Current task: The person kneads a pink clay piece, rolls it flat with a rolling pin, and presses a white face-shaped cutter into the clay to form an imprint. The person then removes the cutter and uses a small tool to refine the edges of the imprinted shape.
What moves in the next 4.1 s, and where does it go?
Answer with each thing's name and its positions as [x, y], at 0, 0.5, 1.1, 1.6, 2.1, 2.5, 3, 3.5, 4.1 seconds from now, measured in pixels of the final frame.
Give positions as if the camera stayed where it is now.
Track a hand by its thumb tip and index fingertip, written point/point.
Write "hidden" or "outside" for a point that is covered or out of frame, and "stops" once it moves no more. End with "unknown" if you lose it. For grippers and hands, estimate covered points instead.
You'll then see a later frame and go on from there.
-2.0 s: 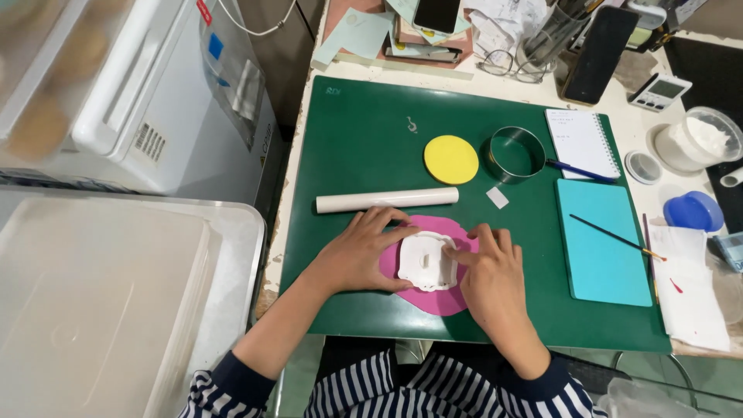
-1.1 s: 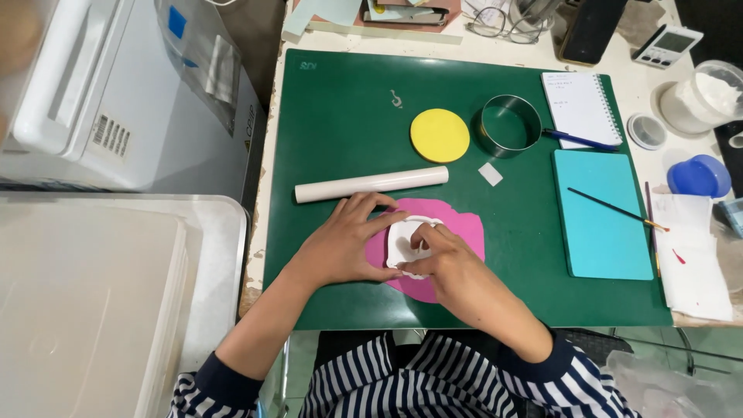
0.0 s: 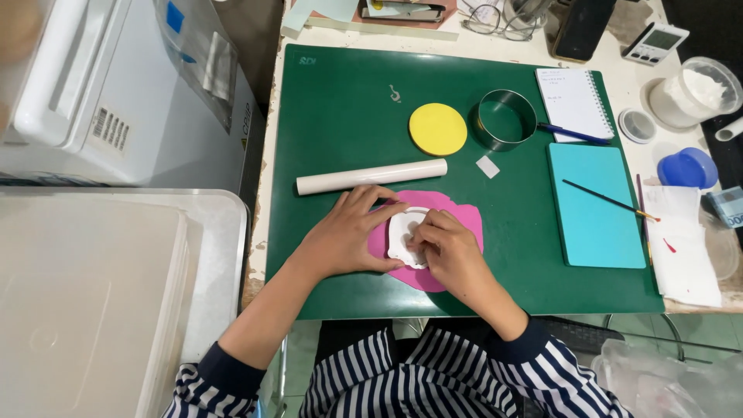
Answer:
white face stamp insert: [410, 238] [412, 240] [481, 214] [413, 237] [411, 240] [420, 239] [418, 240] [420, 238] [418, 247]
left hand: [399, 271]/[405, 212] [399, 272]/[404, 212] [400, 272]/[406, 211] [400, 271]/[406, 212] [402, 271]/[414, 215] [414, 266]/[401, 260] [402, 229]/[394, 231] [403, 226]/[404, 241] [411, 217]/[409, 235]
right hand: [423, 242]/[418, 251] [423, 243]/[415, 247] [482, 221]/[482, 219] [415, 243]/[413, 244] [420, 246]/[416, 228] [447, 278]/[434, 233] [422, 248]/[417, 236] [423, 246]/[424, 240] [429, 248]/[428, 242]

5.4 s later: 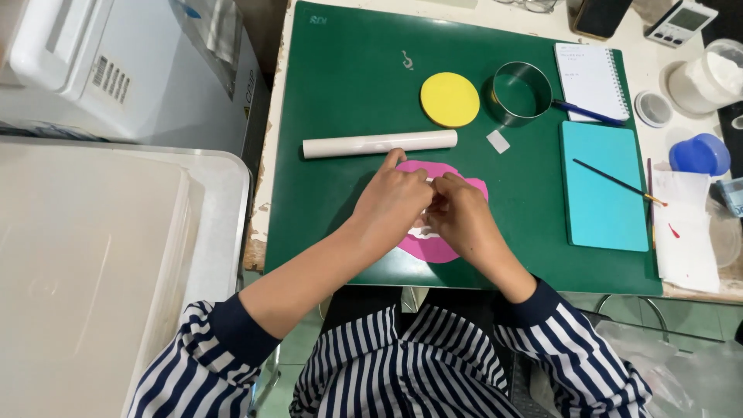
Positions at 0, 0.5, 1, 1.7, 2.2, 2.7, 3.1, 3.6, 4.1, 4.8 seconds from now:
white face stamp insert: [425, 219] [415, 211] [487, 195] [535, 207] stops
left hand: [420, 216]/[415, 206] [409, 247]/[407, 177] [405, 251]/[407, 175] [407, 244]/[411, 178] [408, 244]/[410, 183] [410, 244]/[407, 188] [409, 243]/[411, 181] [409, 244]/[412, 182] [410, 242]/[411, 182] [415, 240]/[413, 169]
right hand: [431, 221]/[431, 210] [422, 219]/[422, 208] [489, 205]/[494, 193] [428, 250]/[442, 183] [429, 251]/[443, 185] [430, 252]/[444, 186] [430, 251]/[443, 183] [430, 249]/[444, 181] [430, 249]/[443, 182] [430, 248]/[452, 182]

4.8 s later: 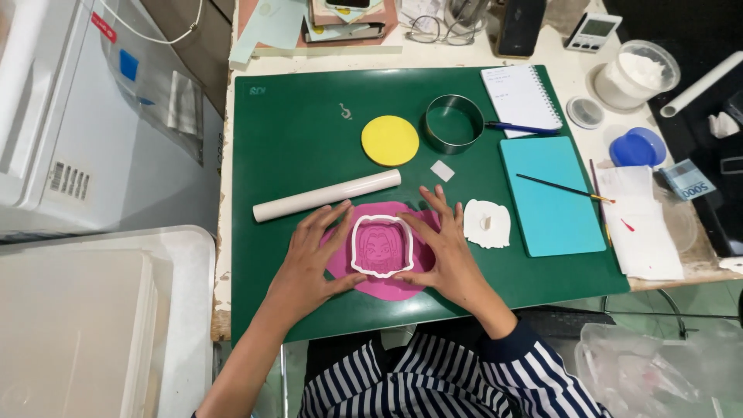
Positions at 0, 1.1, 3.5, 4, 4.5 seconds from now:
white face-shaped outline cutter: [382, 246] [509, 201] stops
silver craft knife: hidden hidden outside [433, 226] [497, 205]
left hand: [369, 279]/[355, 212] [341, 257]/[339, 227] outside [430, 219]/[449, 227] [487, 226]/[484, 182]
right hand: [388, 283]/[397, 217] [561, 234]/[576, 211] unknown

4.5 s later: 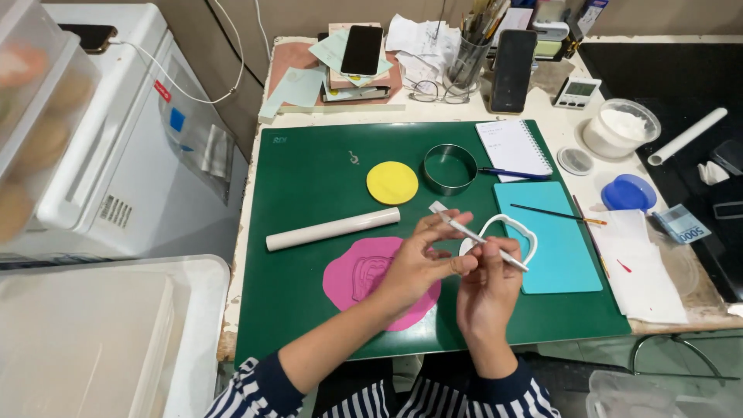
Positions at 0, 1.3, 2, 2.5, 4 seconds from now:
silver craft knife: [483, 242] [459, 211] [417, 241] [418, 234] [452, 239]
left hand: [472, 260]/[471, 220] [378, 211]/[378, 211] [367, 225]/[377, 229] [379, 244]/[380, 238] [329, 265]/[338, 248]
right hand: [493, 245]/[490, 245] [422, 216]/[420, 211] [403, 245]/[415, 239] [397, 243]/[414, 229] [424, 254]/[440, 236]

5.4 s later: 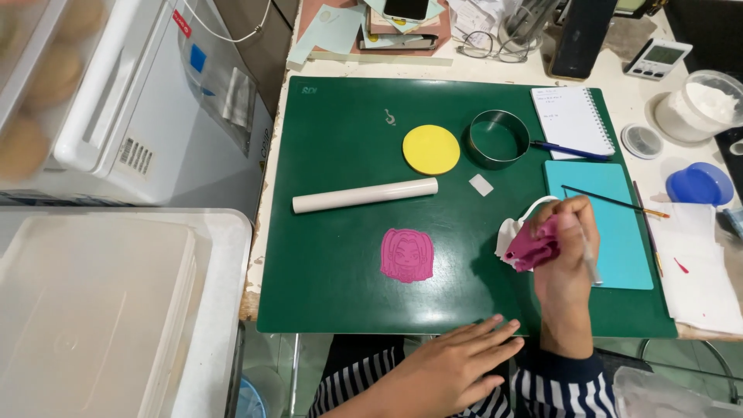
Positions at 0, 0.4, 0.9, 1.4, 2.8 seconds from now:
pink clay sheet: [536, 242] [491, 217] [501, 222] stops
silver craft knife: [584, 247] [498, 227] [531, 221] [486, 178] [390, 220]
left hand: [498, 380]/[520, 341] [415, 263]/[430, 242] [417, 160]/[428, 149] [394, 233]/[410, 159] [387, 152]/[383, 139]
right hand: [566, 212]/[558, 228] [488, 231]/[489, 218] [522, 195]/[501, 181] [452, 183]/[448, 176] [384, 250]/[384, 232]

